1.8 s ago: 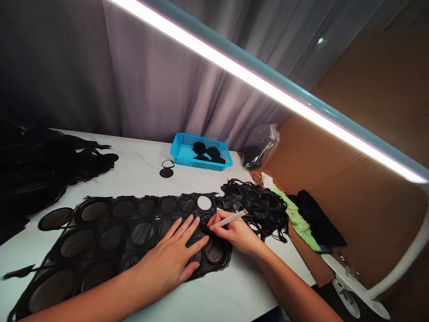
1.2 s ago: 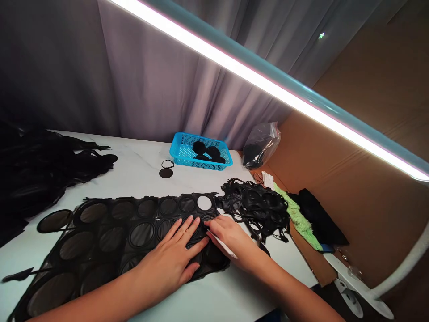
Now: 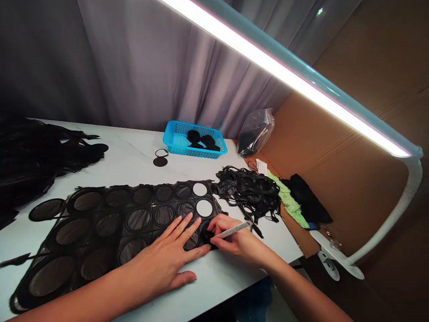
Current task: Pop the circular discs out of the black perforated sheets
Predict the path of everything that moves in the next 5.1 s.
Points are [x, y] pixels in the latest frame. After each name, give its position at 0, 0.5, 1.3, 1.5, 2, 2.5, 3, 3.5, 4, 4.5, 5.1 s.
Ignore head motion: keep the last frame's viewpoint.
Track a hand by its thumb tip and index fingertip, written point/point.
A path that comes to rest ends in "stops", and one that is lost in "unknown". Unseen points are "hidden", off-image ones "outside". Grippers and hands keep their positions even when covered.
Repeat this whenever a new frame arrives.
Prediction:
white craft knife: [232, 231] [241, 212] [212, 240] [211, 282] [204, 207] [203, 208] [217, 178] [197, 184] [197, 184] [208, 171] [176, 191]
right hand: [212, 242]/[219, 247] [223, 208]/[222, 211] [191, 253]/[197, 257] [198, 245]/[194, 250] [189, 214]/[187, 218] [186, 218]/[190, 220] [204, 179]/[203, 183] [183, 195]/[188, 197] [182, 195]/[188, 198] [198, 172]/[198, 177] [161, 198]/[163, 201]

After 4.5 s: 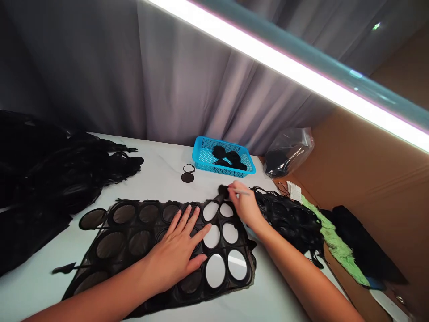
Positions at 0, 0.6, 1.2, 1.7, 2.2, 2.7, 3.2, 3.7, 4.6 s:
white craft knife: [240, 191] [207, 210] [208, 209] [226, 190] [212, 243] [212, 238] [220, 233] [339, 233] [212, 237]
left hand: [204, 254]/[213, 226] [186, 262]/[193, 229] [187, 264]/[192, 229] [185, 262]/[192, 229] [176, 305]/[193, 265] [175, 302]/[194, 267] [174, 300]/[193, 268] outside/[204, 300] [174, 304]/[192, 267]
right hand: [229, 192]/[228, 196] [192, 216]/[194, 220] [192, 219]/[198, 224] [213, 192]/[212, 197] [192, 247]/[193, 253] [191, 251]/[199, 258] [203, 232]/[202, 236] [299, 219]/[301, 227] [192, 253]/[199, 258]

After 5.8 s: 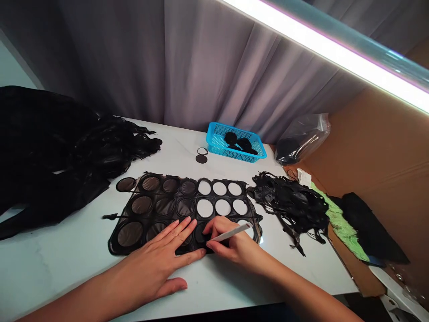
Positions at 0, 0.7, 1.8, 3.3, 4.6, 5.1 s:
white craft knife: [230, 233] [229, 209] [213, 220] [202, 216] [202, 182] [196, 205]
left hand: [185, 283]/[207, 251] [177, 285]/[197, 249] [162, 292]/[181, 258] [173, 256]/[185, 224] [181, 224]/[188, 197] [181, 223]/[187, 198]
right hand: [209, 242]/[219, 246] [214, 206]/[212, 209] [200, 214]/[197, 219] [184, 220]/[186, 225] [186, 191]/[190, 195] [189, 191]/[185, 194]

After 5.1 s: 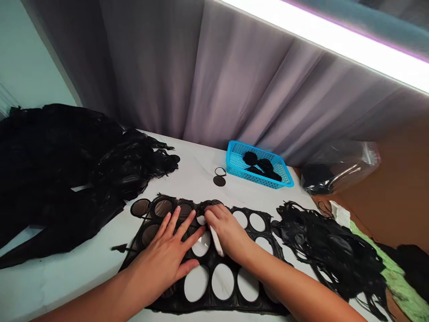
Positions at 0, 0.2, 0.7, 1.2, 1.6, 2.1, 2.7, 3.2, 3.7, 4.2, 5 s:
white craft knife: [216, 240] [255, 196] [369, 236] [199, 206] [200, 207] [189, 251] [176, 204] [175, 205] [208, 173] [201, 235] [198, 238]
small black mesh disc: [208, 207] [221, 202] [232, 190] stops
left hand: [197, 259]/[206, 229] [196, 257]/[206, 229] [181, 254]/[185, 219] [172, 258]/[179, 227] [174, 260]/[179, 228] [173, 261]/[178, 229] [159, 250]/[156, 226] [155, 251]/[157, 227] [155, 249]/[156, 227] [150, 313]/[175, 257] [145, 320]/[172, 263]
right hand: [208, 221]/[204, 223] [245, 194]/[242, 199] [328, 222]/[331, 230] [182, 219]/[185, 220] [181, 220]/[188, 222] [186, 221]/[184, 226] [159, 215]/[159, 220] [158, 218]/[162, 221] [195, 177]/[195, 183] [179, 246]/[184, 254] [177, 252]/[184, 258]

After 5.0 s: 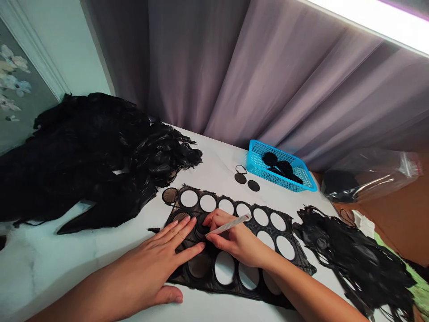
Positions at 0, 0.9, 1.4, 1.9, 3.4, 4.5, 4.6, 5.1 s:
white craft knife: [229, 225] [217, 208] [202, 219] [196, 255] [198, 281] [229, 236] [231, 237] [241, 257]
large black mesh disc: hidden hidden hidden hidden [166, 264] [184, 253] [186, 253] [188, 269]
left hand: [179, 290]/[205, 244] [186, 290]/[193, 252] [182, 287]/[189, 254] [181, 287]/[188, 257] outside/[170, 288] [182, 257]/[183, 267] [184, 258]/[184, 269] [184, 266]/[180, 284]
right hand: [209, 235]/[216, 241] [202, 207]/[198, 212] [183, 233]/[185, 236] [186, 228]/[185, 236] [173, 287]/[173, 298] [200, 250]/[208, 251] [201, 251]/[209, 252] [202, 271]/[210, 278]

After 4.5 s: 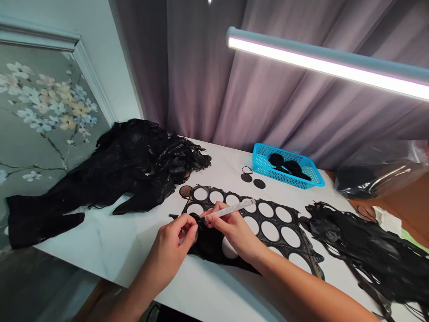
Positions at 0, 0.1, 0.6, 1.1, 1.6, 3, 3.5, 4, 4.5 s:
white craft knife: [228, 209] [230, 210] [234, 220] [283, 263] [374, 280] [229, 239] [237, 231] [402, 268] outside
large black mesh disc: [196, 222] [198, 221] [198, 228] [229, 251] [318, 240] hidden hidden hidden hidden
thin black ring: hidden hidden hidden hidden hidden hidden hidden [226, 270] [287, 308]
left hand: [195, 225]/[196, 234] [197, 225]/[196, 235] [196, 227]/[193, 240] [224, 249]/[221, 266] [252, 270]/[247, 290] [185, 267]/[208, 255] [184, 265]/[205, 261] [224, 265]/[224, 249] [289, 277]/[286, 269]
right hand: [206, 215]/[213, 222] [207, 216]/[214, 222] [206, 224]/[214, 234] [243, 256]/[235, 256] [343, 251]/[325, 245] [214, 249]/[215, 254] [235, 221]/[234, 228] [364, 249]/[368, 262] [306, 291]/[309, 300]

